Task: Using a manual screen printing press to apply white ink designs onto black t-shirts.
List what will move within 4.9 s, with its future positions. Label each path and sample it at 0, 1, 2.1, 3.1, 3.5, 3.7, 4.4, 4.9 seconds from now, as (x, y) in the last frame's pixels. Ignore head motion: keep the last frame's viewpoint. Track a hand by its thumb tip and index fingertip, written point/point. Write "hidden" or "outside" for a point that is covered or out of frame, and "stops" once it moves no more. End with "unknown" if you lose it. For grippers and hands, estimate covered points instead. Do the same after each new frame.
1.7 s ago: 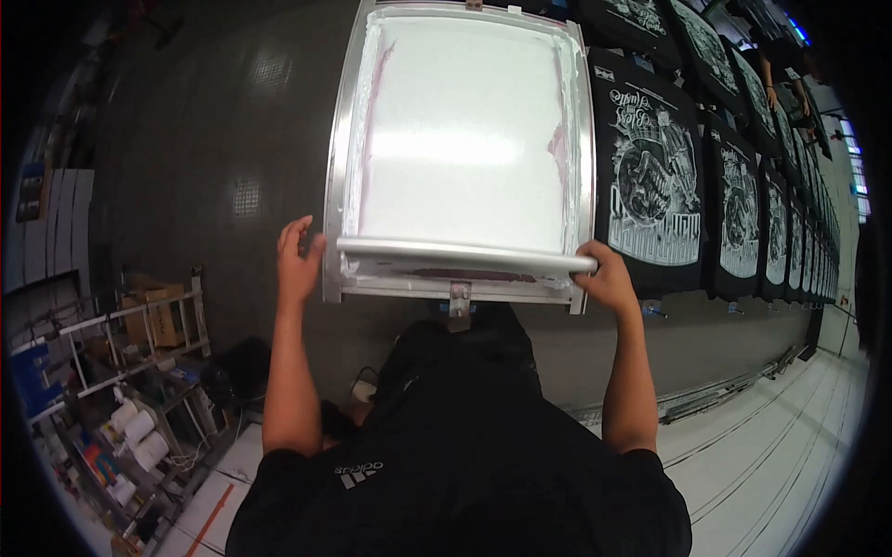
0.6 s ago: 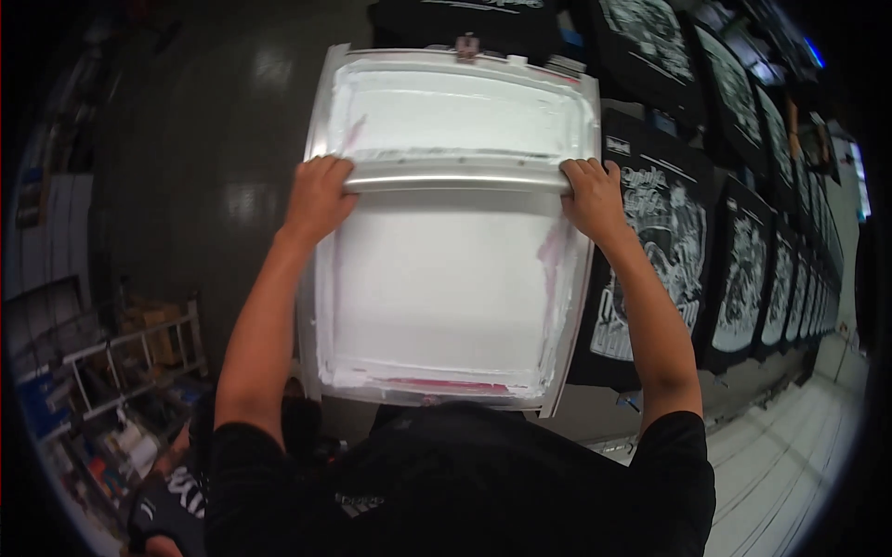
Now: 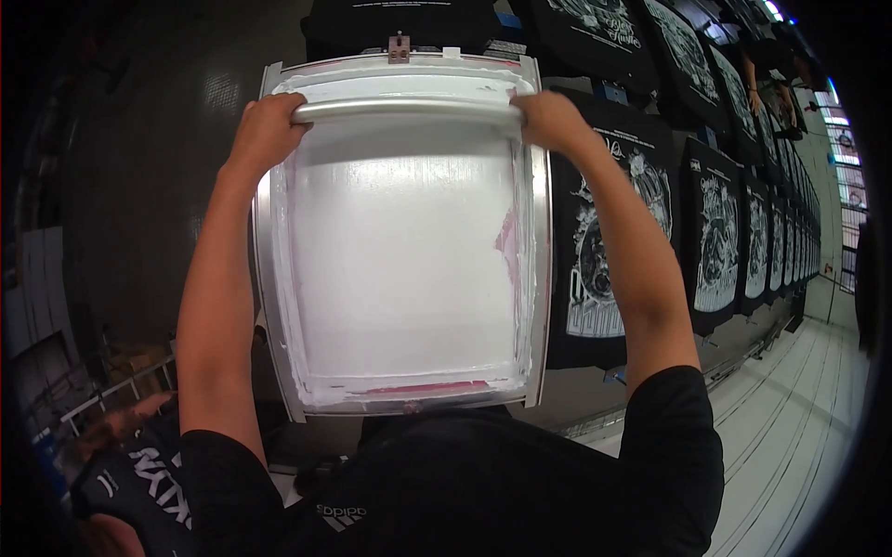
aluminum squeegee: (408, 114) (420, 191) (383, 175) (400, 224) (404, 147) (408, 225) (413, 406) (404, 165)
left hand: (302, 123)/(303, 111) (311, 155)/(322, 137) (285, 222)/(285, 208) (361, 331)/(349, 326) (308, 170)/(309, 149) (310, 250)/(311, 224) (325, 419)/(326, 407) (300, 179)/(306, 157)
right hand: (531, 132)/(519, 116) (521, 256)/(521, 242) (513, 131)/(491, 119) (472, 116)/(451, 119) (515, 151)/(506, 138) (525, 230)/(515, 217) (519, 408)/(506, 389) (520, 176)/(507, 154)

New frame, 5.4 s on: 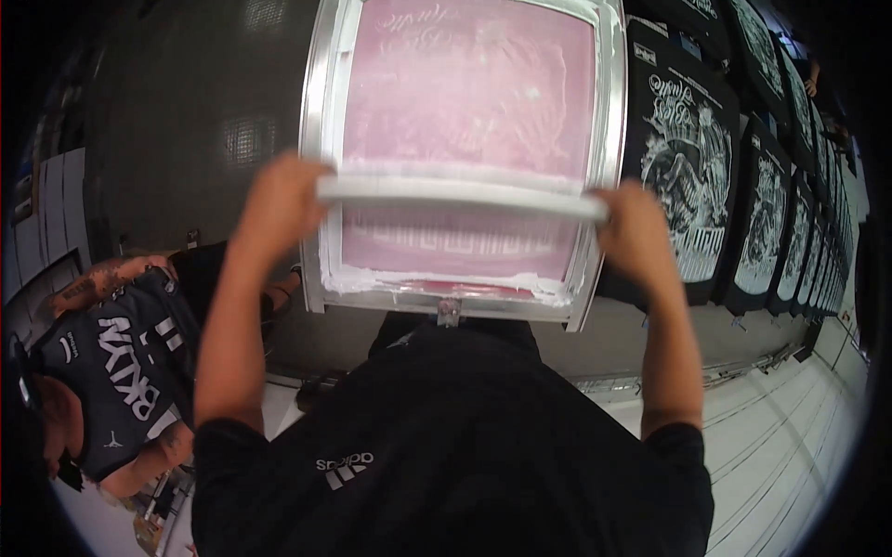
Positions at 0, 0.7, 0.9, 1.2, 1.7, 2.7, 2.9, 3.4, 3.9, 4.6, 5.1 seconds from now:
aluminum squeegee: (463, 194) (462, 161) (477, 37) outside (448, 299) outside outside outside (450, 294) (453, 239) (575, 262)
aluminum-framed printing screen: (464, 131) (464, 131) (464, 131) (464, 131) (464, 131) (464, 131) (464, 131) (476, 124) (472, 112) (443, 105) (541, 117)
left hand: (330, 197)/(331, 168) (343, 170)/(354, 147) (358, 39)/(366, 20) (375, 11)/outside (342, 313)/(347, 293) (380, 29)/(362, 19) (428, 317)/(418, 320) (446, 327)/(443, 336) (450, 315)/(447, 316) (259, 223)/(269, 219) (362, 238)/(371, 235)
right hand: (610, 221)/(595, 190) (582, 200)/(572, 171) (595, 75)/(583, 51) (607, 40)/(596, 21) (563, 327)/(552, 302) outside outside (537, 6)/outside (506, 307)/(491, 293) (558, 261)/(563, 241) (667, 295)/(673, 272)

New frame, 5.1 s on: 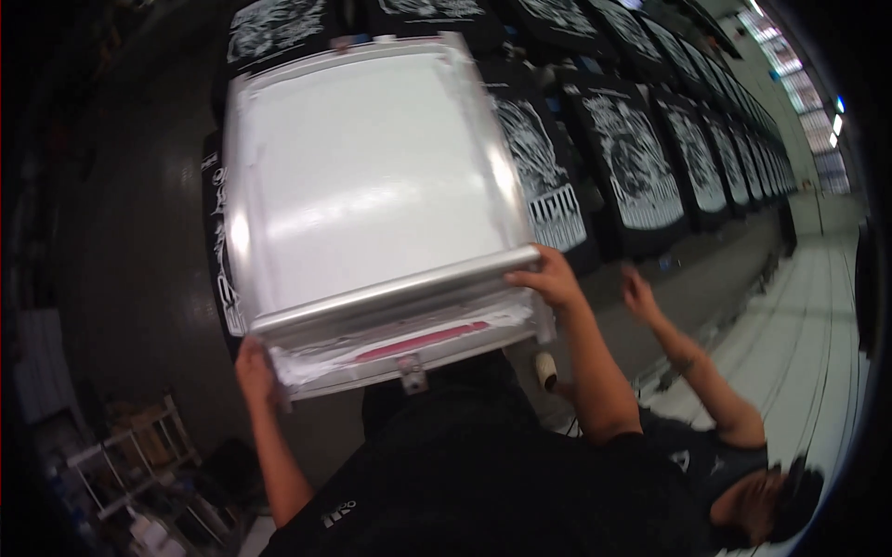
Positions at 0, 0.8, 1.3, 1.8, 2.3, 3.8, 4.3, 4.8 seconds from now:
aluminum squeegee: (397, 299) (527, 245) (514, 254) (542, 271) (480, 88) (480, 115) (547, 241) (550, 279)
aluminum-framed printing screen: (374, 202) (478, 178) (471, 189) (483, 191) stops
left hand: (252, 342)/(261, 340) (394, 285)/(384, 286) (392, 291)/(384, 291) (464, 290)/(460, 278) (409, 103)/(406, 89) (409, 126)/(406, 111) (455, 267)/(453, 244) (472, 317)/(477, 294)
right hand: (509, 283)/(508, 261) (615, 231)/(612, 217) (606, 240)/(602, 227) (617, 256)/(607, 246) (554, 92)/(545, 84) (556, 114)/(543, 101) (624, 221)/(608, 211) (620, 268)/(608, 253)

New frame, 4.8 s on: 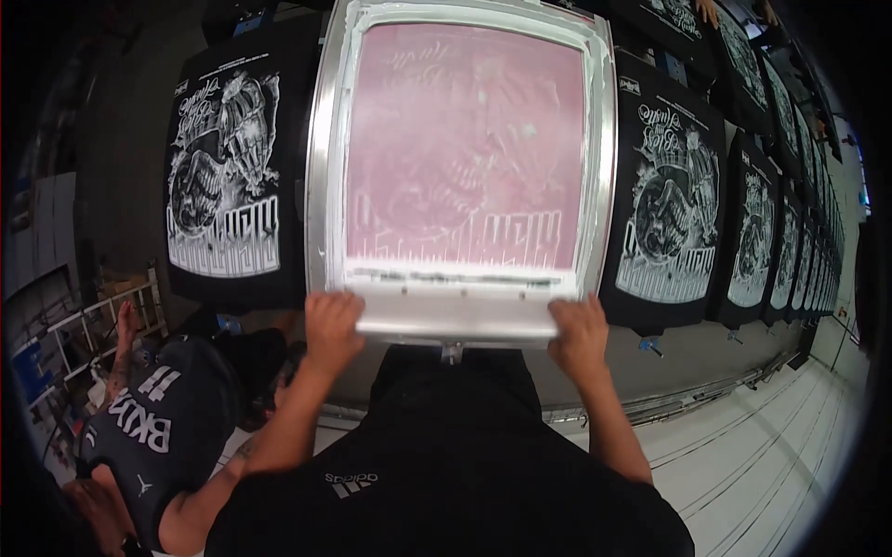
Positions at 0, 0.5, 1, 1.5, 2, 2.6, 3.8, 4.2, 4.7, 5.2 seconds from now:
aluminum squeegee: (457, 309) (482, 19) outside (470, 27) (471, 351) (472, 289) (666, 280) (661, 285) (692, 305) (689, 128)
aluminum-framed printing screen: (464, 160) (464, 160) (464, 160) (471, 169) (468, 164) (462, 166) (649, 196) (651, 201) stops
left hand: (352, 316)/(361, 298) (389, 28)/(386, 9) (442, 350)/(424, 352) (462, 370)/(453, 378) (464, 361)/(457, 360) (287, 273)/(288, 266) (568, 265)/(551, 254) (568, 271)/(552, 256) (645, 298)/(648, 288) (633, 113)/(637, 94)
right hand: (565, 326)/(556, 303) (588, 54)/(575, 36) (579, 26)/(567, 10) (548, 52)/(523, 35) (530, 363)/(515, 347) (591, 307)/(592, 287) (725, 299)/(725, 286) (719, 302)/(720, 288) (729, 313)/(725, 301) (726, 159)/(724, 148)

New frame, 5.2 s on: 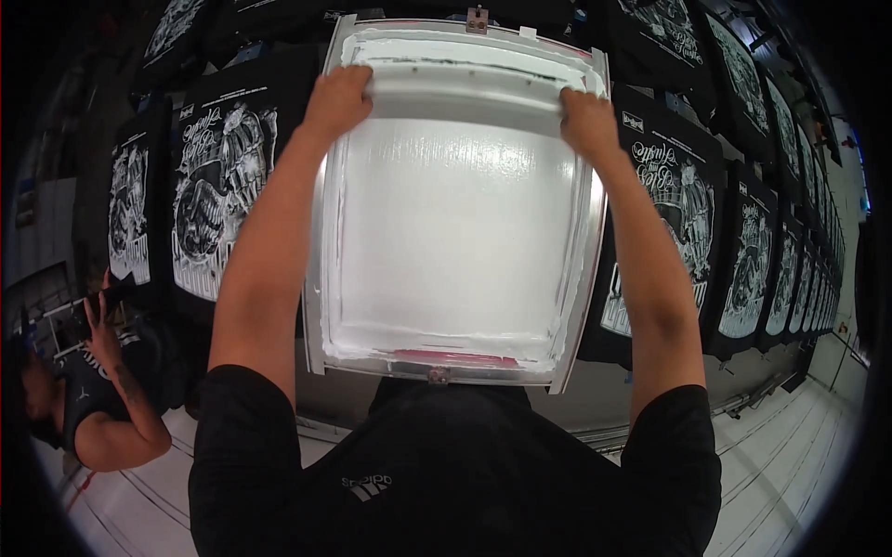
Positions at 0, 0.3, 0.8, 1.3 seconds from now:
aluminum squeegee: (467, 92) (448, 239) (440, 368) (461, 141)
left hand: (362, 105)/(367, 82) (341, 254)/(346, 229) (344, 375)/(349, 361) (356, 145)/(362, 123)
right hand: (568, 119)/(563, 104) (570, 263)/(562, 241) (544, 387)/(536, 366) (569, 167)/(564, 151)

